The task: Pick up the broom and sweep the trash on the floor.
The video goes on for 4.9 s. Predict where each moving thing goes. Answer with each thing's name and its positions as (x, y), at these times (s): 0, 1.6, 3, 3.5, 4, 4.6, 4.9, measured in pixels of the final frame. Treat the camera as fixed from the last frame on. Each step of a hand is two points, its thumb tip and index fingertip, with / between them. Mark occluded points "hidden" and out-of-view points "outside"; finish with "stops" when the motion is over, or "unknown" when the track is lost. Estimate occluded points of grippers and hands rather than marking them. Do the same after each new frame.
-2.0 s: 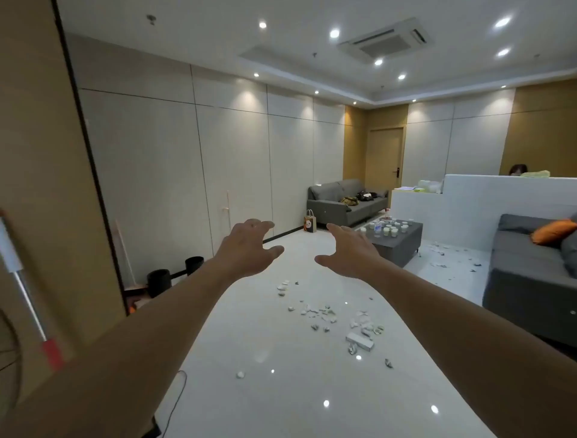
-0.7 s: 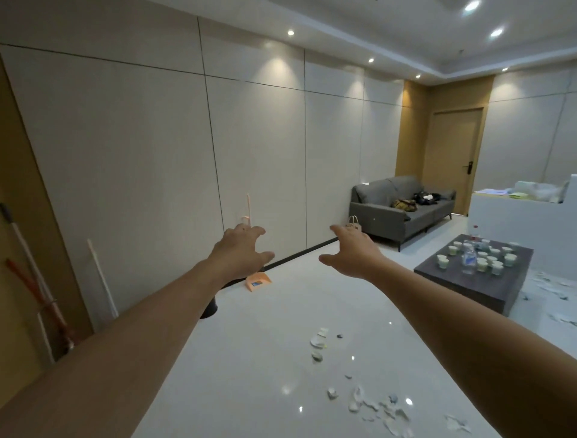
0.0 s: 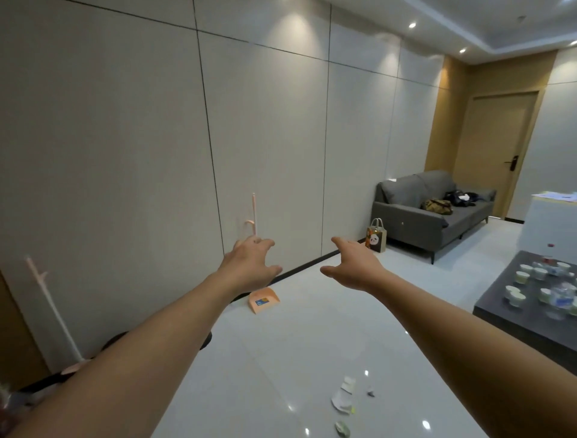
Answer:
peach broom with white shaft: (255, 230) (255, 230) (253, 236) (254, 235) (255, 235) (258, 217) (259, 216)
peach long-handled dustpan: (262, 298) (262, 298) hidden hidden (253, 232) stops
left hand: (282, 265)/(272, 239) (248, 212)/(244, 209) unknown
right hand: (321, 266)/(334, 235) (257, 216)/(262, 215) (254, 232)/(253, 230) unknown

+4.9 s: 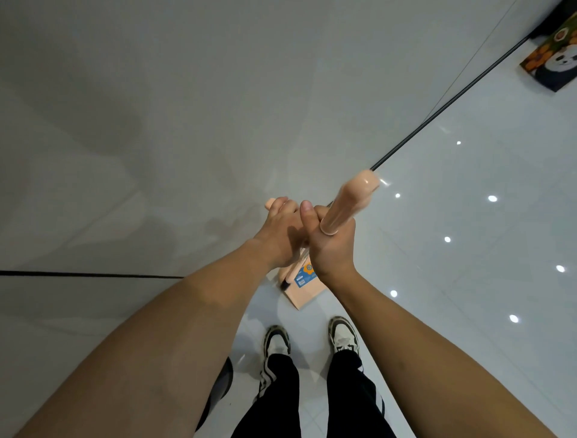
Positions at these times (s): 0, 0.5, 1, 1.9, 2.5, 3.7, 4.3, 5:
peach broom with white shaft: (326, 230) (351, 286) (357, 282) outside outside outside outside outside
peach long-handled dustpan: (303, 283) (307, 272) (307, 276) (307, 276) hidden hidden hidden hidden
left hand: (303, 236)/(311, 232) (293, 227)/(292, 215) (306, 247)/(321, 206) outside outside outside outside outside
right hand: (300, 201)/(318, 232) (356, 253)/(351, 284) (347, 250)/(342, 278) outside outside outside outside outside

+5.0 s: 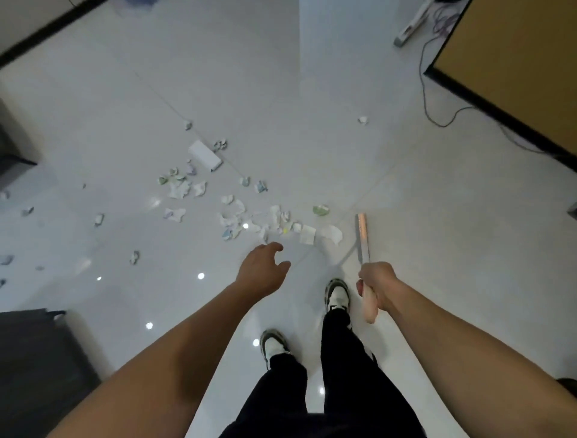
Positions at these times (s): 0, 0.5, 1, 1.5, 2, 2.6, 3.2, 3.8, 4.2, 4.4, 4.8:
peach broom with white shaft: (366, 266) (368, 189) (400, 110) (398, 79) (363, 128) (340, 193) (308, 112) (252, 173) (267, 135) (282, 127) (352, 116)
pile of crumpled paper scraps: (239, 217) (239, 217) (239, 217) (239, 217) (281, 136) (266, 176) (245, 134) (212, 144) (236, 158) (246, 156) (246, 156)
left hand: (287, 260)/(279, 245) (321, 186)/(310, 179) (324, 93)/(314, 89) (338, 92)/(325, 96) (309, 141)/(295, 149) (298, 221)/(285, 230) (276, 156)/(264, 164) (225, 198)/(214, 204) (219, 179)/(210, 183) (233, 159)/(223, 163) (298, 122)/(284, 128)
right hand: (366, 277)/(360, 275) (372, 200)/(372, 200) (403, 122)/(401, 123) (403, 83)/(401, 88) (376, 132)/(376, 129) (351, 185)/(350, 187) (322, 109)/(323, 110) (263, 166)/(265, 169) (278, 141)/(278, 141) (294, 128)/(293, 129) (364, 107)/(367, 112)

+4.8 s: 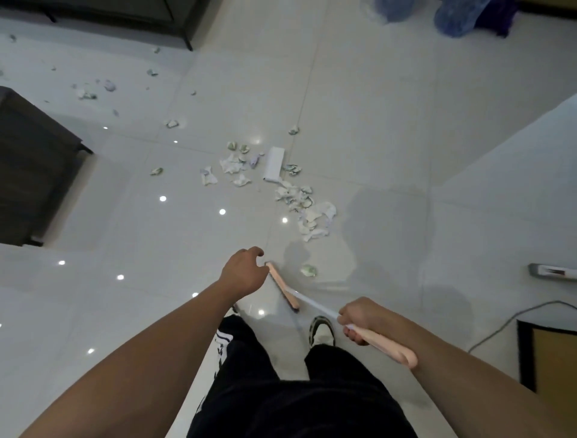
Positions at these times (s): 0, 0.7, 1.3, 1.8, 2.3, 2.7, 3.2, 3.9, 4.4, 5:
peach broom with white shaft: (326, 312) (304, 234) (145, 154) (123, 101) (212, 83) (154, 59) (109, 45) (104, 20) (35, 5) (73, 21)
white rectangular packet: (274, 163) (274, 163) (274, 163) (274, 163) (274, 160) (288, 159) stops
pile of crumpled paper scraps: (299, 199) (301, 197) (209, 129) (209, 129) (226, 75) (303, 198) stops
left hand: (267, 264)/(261, 250) (239, 225)/(233, 214) (100, 158)/(96, 156) (86, 122)/(83, 127) (159, 56)/(161, 57) (131, 44)/(138, 45) (74, 43)/(81, 45) (91, 16)/(100, 20) (3, 6)/(5, 11) outside/(21, 2)
right hand: (341, 322)/(341, 328) (311, 251)/(312, 247) (155, 167)/(156, 163) (129, 105)/(132, 107) (212, 94)/(214, 88) (152, 69)/(153, 64) (107, 49)/(108, 52) (103, 28)/(103, 22) (40, 10)/(41, 9) (76, 25)/(75, 25)

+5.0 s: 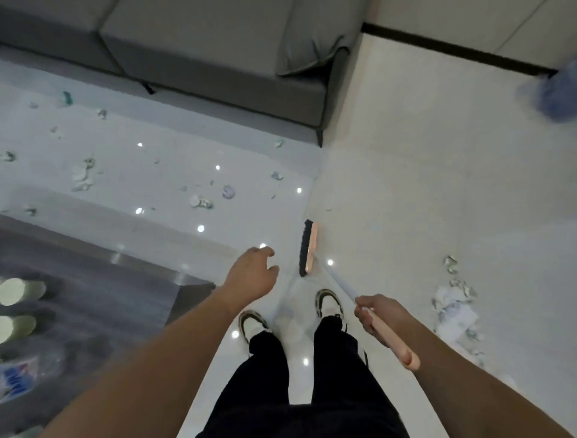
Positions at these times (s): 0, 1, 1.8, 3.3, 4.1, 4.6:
peach broom with white shaft: (347, 291) (209, 227) (113, 81) outside outside outside
left hand: (276, 266)/(271, 252) (158, 223)/(159, 218) (50, 109)/(46, 113) outside outside outside
right hand: (356, 303)/(358, 307) (218, 240)/(219, 237) (126, 88)/(124, 85) outside outside outside

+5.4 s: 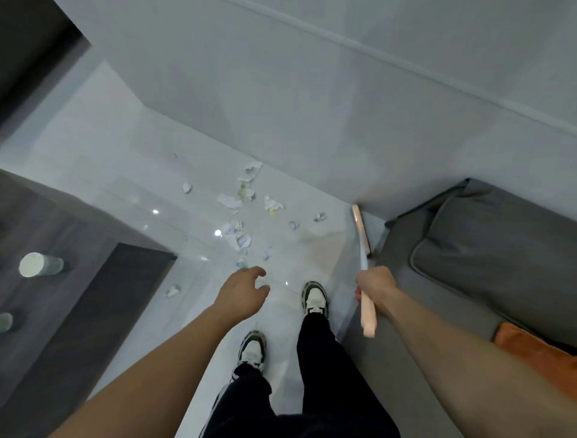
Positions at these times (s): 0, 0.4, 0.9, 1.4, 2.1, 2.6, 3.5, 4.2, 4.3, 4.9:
peach broom with white shaft: (364, 266) (314, 292) (274, 297) (270, 158) (236, 266) (186, 201) (172, 154) (201, 302) (198, 298) (151, 366)
pile of paper scraps and wrappers: (242, 217) (251, 220) (197, 247) (193, 206) (191, 294) (191, 327) (191, 327) (193, 342) (195, 341) (201, 344)
left hand: (266, 283)/(263, 270) (262, 280)/(254, 270) (209, 300)/(201, 288) (230, 234)/(223, 230) (207, 287)/(201, 286) (141, 248)/(136, 245) (135, 212)/(130, 218) (189, 372)/(183, 375) (194, 376)/(187, 379) outside
right hand: (363, 282)/(360, 284) (321, 314)/(318, 317) (288, 310)/(288, 312) (281, 168)/(279, 166) (252, 273)/(247, 274) (203, 209)/(196, 209) (189, 155)/(186, 155) (223, 297)/(215, 301) (218, 296)/(212, 299) (167, 365)/(163, 369)

